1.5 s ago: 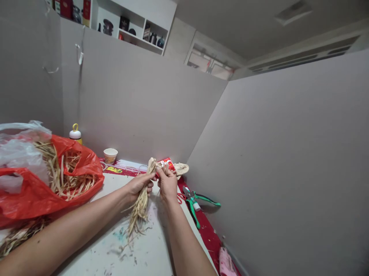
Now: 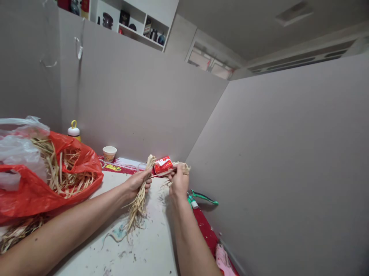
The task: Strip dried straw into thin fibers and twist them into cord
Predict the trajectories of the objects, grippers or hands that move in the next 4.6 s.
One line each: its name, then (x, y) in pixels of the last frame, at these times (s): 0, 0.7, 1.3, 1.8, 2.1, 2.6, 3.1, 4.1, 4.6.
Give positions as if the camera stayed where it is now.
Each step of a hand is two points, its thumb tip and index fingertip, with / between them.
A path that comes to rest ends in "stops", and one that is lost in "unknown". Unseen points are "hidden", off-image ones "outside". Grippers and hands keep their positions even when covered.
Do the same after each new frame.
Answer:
large straw bundle: (140, 195) (143, 193) (142, 192) (142, 196) (139, 196) (183, 191) stops
small bunch of straw fibers: (176, 169) (168, 170) (167, 170) (177, 169) (203, 171) (251, 177) (166, 165) (134, 181) (133, 189)
left hand: (153, 166)/(152, 176) (154, 169)/(152, 173) (156, 171)/(149, 173) (156, 175)/(151, 175) (150, 175)/(147, 176) (191, 171)/(188, 171) (175, 167)/(175, 164) (152, 180)/(145, 182) (152, 174)/(147, 178)
right hand: (178, 162)/(174, 168) (157, 165)/(160, 168) (159, 165)/(164, 172) (179, 163)/(175, 169) (205, 157)/(203, 169) (249, 160)/(241, 177) (162, 170)/(162, 168) (145, 169)/(147, 178) (149, 171)/(146, 167)

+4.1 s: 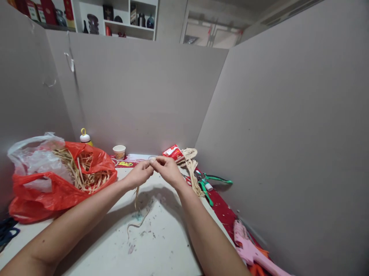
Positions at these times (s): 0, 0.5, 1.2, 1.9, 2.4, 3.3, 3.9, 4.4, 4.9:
small bunch of straw fibers: (141, 172) (141, 179) (139, 182) (135, 157) (138, 180) (145, 188) (142, 186) (154, 176) (167, 183)
left hand: (158, 169)/(152, 172) (156, 165)/(152, 169) (153, 163)/(145, 167) (141, 154)/(142, 160) (146, 161)/(150, 164) (154, 171)/(156, 175) (149, 164)/(146, 169) (159, 177)/(156, 185) (157, 188)/(156, 195)
right hand: (149, 161)/(153, 168) (153, 162)/(151, 159) (156, 159)/(154, 154) (156, 155)/(161, 166) (148, 225)/(146, 225) (153, 186)/(151, 187) (155, 166)/(150, 169) (157, 167)/(157, 173) (182, 160)/(184, 167)

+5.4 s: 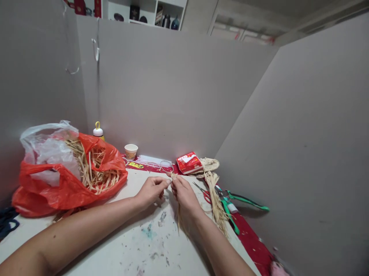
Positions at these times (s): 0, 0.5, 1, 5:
small bunch of straw fibers: (175, 186) (166, 181) (163, 178) (150, 157)
red plastic bag of straw: (72, 176) (72, 176) (72, 176) (91, 200)
left hand: (171, 178)/(171, 187) (169, 181)/(167, 183) (146, 141)/(144, 142) unknown
right hand: (170, 175)/(168, 179) (166, 182)/(162, 173) (151, 177)/(149, 170) (137, 157)/(149, 163)

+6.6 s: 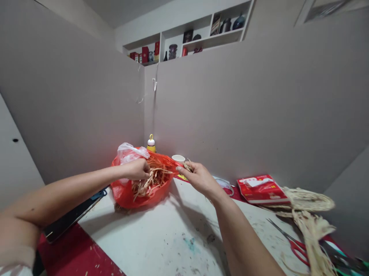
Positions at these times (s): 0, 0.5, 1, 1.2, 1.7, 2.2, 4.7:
small bunch of straw fibers: (189, 166) (192, 166) (190, 166) (190, 167) (186, 168) (178, 173) (165, 180)
red plastic bag of straw: (143, 180) (143, 181) (140, 181) (142, 180) (140, 179) (139, 173) (135, 171)
white plastic bag: (131, 153) (131, 153) (127, 148) (128, 149) (127, 155) (124, 155) (149, 176)
left hand: (147, 178)/(146, 181) (166, 177)/(164, 174) (145, 160)/(146, 159) (136, 169)/(144, 155) (131, 168)/(129, 170) (131, 149)/(128, 151) (148, 177)/(147, 181)
right hand: (178, 167)/(191, 173) (181, 166)/(190, 173) (179, 166)/(186, 175) (179, 166)/(190, 174) (176, 167)/(190, 173) (168, 172)/(178, 177) (163, 186)/(164, 188)

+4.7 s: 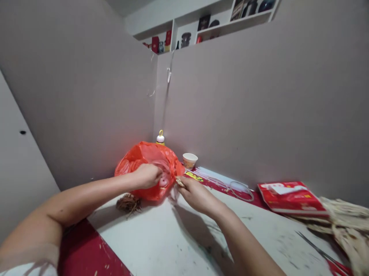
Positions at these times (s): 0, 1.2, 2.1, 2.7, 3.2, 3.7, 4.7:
small bunch of straw fibers: (181, 182) hidden outside (299, 267) (269, 250) (268, 244) (250, 231)
red plastic bag of straw: (147, 170) (154, 168) stops
white plastic bag: (161, 176) (163, 167) stops
red tissue pack: (291, 199) (291, 199) (291, 199) (291, 199) (291, 199) (291, 199) (282, 192)
left hand: (161, 177)/(159, 181) (197, 244)/(200, 251) outside outside (286, 261)/(265, 264) (280, 259)/(273, 269) (256, 237)/(244, 246)

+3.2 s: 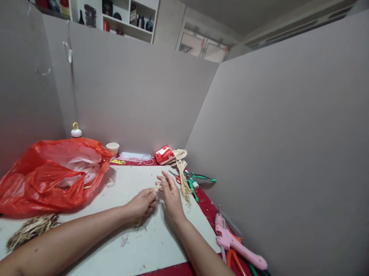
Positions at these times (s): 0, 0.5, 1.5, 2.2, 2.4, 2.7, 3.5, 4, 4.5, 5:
small bunch of straw fibers: (156, 189) (156, 186) (150, 185) (150, 186) (152, 185) (153, 187) stops
red tissue pack: (164, 155) (164, 155) (162, 155) (155, 155) stops
woven straw sandal: hidden hidden hidden hidden hidden hidden hidden (184, 132) (179, 142) (177, 151)
left hand: (161, 190)/(156, 197) (160, 190)/(159, 197) (153, 186)/(149, 195) (153, 187)/(149, 196) (154, 187)/(150, 196) (155, 188)/(151, 197) (156, 190)/(154, 199) stops
right hand: (161, 180)/(158, 174) (152, 185)/(146, 184) (158, 159)/(166, 145) (161, 154)/(162, 149) (161, 151)/(163, 147) (172, 147)/(173, 144) (178, 155)/(178, 153) (187, 136)/(187, 138) (183, 141)/(183, 141) (179, 161)/(180, 158)

